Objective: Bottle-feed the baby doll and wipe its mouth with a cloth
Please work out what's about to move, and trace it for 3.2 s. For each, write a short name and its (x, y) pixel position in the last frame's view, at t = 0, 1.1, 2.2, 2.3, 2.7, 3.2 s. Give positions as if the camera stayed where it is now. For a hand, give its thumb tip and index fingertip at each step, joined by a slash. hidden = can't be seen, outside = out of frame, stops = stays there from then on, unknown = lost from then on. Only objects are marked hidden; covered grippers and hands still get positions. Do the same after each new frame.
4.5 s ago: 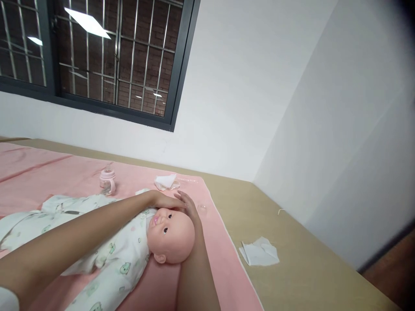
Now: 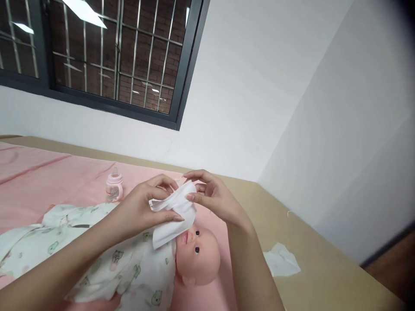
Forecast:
white folded cloth: (174, 213) (174, 246) (173, 239) (172, 239) (177, 234) (179, 232)
left hand: (184, 215)/(176, 216) (182, 237)/(168, 231) (171, 229)/(166, 228) (171, 229)/(166, 229) (174, 229)/(169, 231) (170, 230)/(170, 233)
right hand: (187, 195)/(184, 177) (200, 200)/(200, 197) (198, 203)/(198, 200) stops

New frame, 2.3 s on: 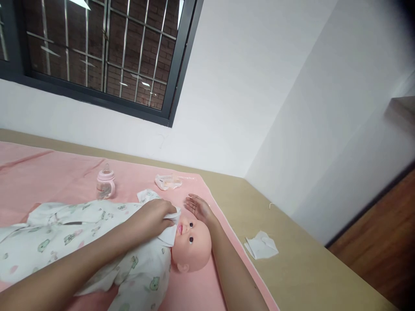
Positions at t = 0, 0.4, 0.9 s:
white folded cloth: (169, 230) (173, 225) (174, 224)

